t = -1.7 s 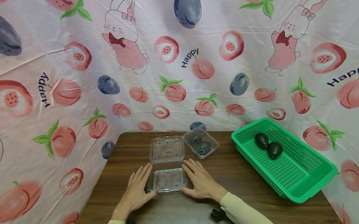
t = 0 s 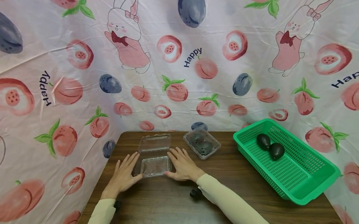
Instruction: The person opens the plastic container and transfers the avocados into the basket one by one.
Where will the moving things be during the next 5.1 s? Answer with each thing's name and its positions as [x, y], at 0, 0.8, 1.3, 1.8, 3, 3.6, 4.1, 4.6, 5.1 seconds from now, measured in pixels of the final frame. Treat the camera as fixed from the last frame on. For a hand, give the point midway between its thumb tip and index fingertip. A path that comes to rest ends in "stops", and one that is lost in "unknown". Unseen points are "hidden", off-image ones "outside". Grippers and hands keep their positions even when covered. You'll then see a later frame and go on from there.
clear plastic clamshell container: [155, 156] [150, 153] [148, 153] [146, 148] stops
left hand: [136, 163] [131, 160] [129, 159] [130, 156] [144, 147] [163, 144] [177, 141] [186, 138] [189, 138]
right hand: [160, 161] [155, 158] [153, 157] [151, 155] [166, 150] [180, 146] [191, 145] [199, 144] [199, 144]

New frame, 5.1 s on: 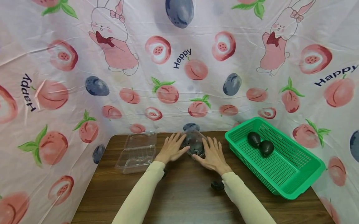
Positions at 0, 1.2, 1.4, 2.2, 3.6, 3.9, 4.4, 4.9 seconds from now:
clear plastic clamshell container: [194, 144] [195, 150] [194, 153] [195, 165] [194, 174] stops
dark green avocado: [198, 148] [200, 154] [199, 157] [200, 167] [199, 174] stops
left hand: [181, 140] [180, 151] [180, 154] [179, 166] [180, 173] stops
right hand: [192, 146] [195, 153] [195, 155] [197, 166] [195, 174] stops

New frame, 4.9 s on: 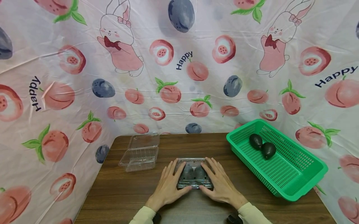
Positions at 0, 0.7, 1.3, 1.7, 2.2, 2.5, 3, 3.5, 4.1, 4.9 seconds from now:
right hand: [194, 173] [194, 173] [194, 172] [194, 172] [194, 173] [194, 172] [194, 172] [194, 172] [194, 171] [199, 167]

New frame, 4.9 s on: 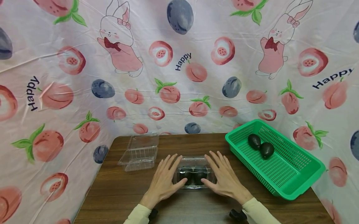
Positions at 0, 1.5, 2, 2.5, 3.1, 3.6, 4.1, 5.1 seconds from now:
clear plastic clamshell container: [194, 172] [195, 170] [195, 168] [195, 166] [194, 164] stops
left hand: [178, 167] [177, 162] [177, 157] [178, 151] [177, 145] [178, 142] [178, 141] [177, 145]
right hand: [197, 166] [205, 173] [202, 174] stops

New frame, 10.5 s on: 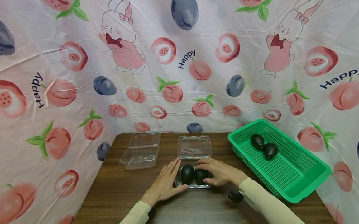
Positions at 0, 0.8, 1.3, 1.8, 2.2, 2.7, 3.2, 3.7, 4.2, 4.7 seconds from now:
dark green avocado: [202, 175] [202, 177] [202, 177] [202, 177] [202, 176] [202, 175] [202, 173] [203, 171] [209, 168] [216, 163]
right hand: [194, 173] [193, 177] [193, 178] [192, 177] [192, 177] [192, 175] [192, 173] [194, 171] [200, 168] [207, 163]

